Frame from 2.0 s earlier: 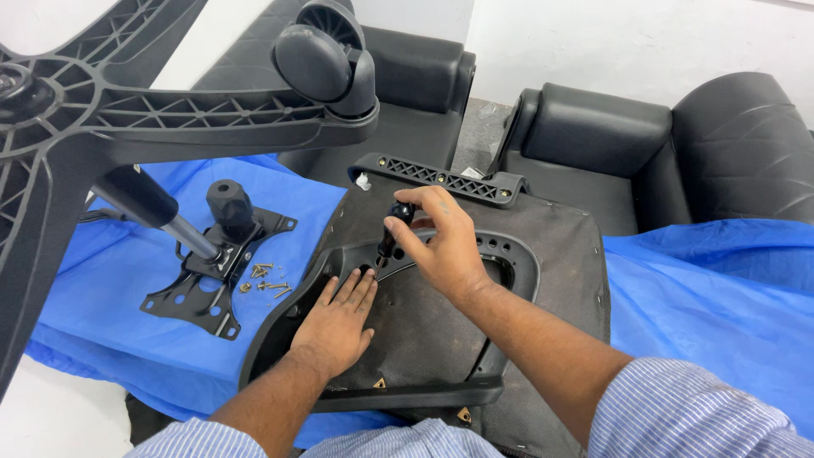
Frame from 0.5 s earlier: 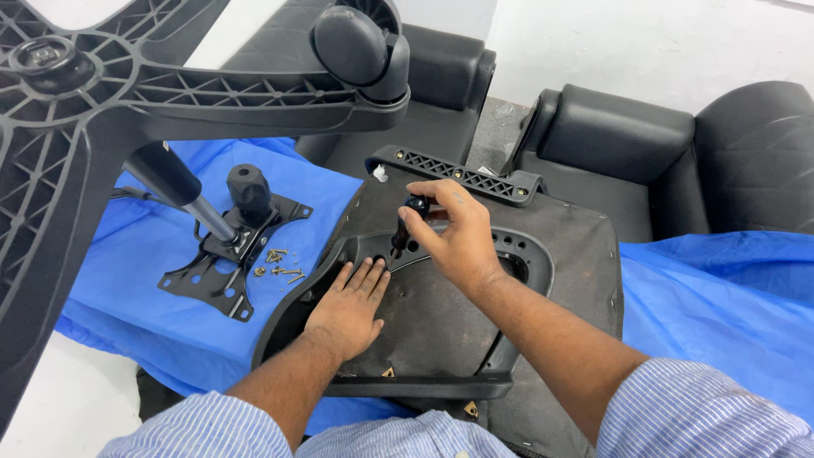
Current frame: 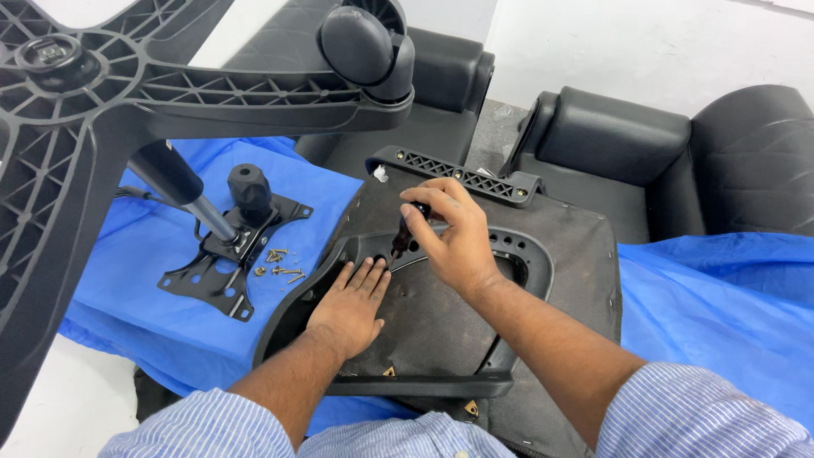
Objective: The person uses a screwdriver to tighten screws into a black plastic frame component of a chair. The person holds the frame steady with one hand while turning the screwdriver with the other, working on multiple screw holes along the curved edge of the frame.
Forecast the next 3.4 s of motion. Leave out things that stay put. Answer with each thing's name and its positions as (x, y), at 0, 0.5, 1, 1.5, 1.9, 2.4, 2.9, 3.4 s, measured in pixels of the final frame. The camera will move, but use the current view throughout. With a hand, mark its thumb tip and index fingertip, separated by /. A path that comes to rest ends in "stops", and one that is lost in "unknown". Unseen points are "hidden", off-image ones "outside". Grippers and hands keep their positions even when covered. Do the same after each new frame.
black-handled screwdriver: (407, 228) (424, 231) (427, 228) (471, 253) (447, 282) (498, 284) stops
left hand: (382, 322)/(385, 271) (384, 317)/(388, 266) (384, 311)/(383, 270) (382, 312)/(381, 274) (372, 269)/(377, 249) (387, 270)/(386, 248) (393, 261)/(392, 250) (406, 260)/(403, 252)
right hand: (407, 210)/(403, 194) (423, 215)/(423, 203) (429, 217)/(436, 212) (500, 253)/(493, 243) (478, 290)/(473, 272) (436, 256)/(420, 258) (420, 248)/(413, 256) (421, 246)/(416, 254)

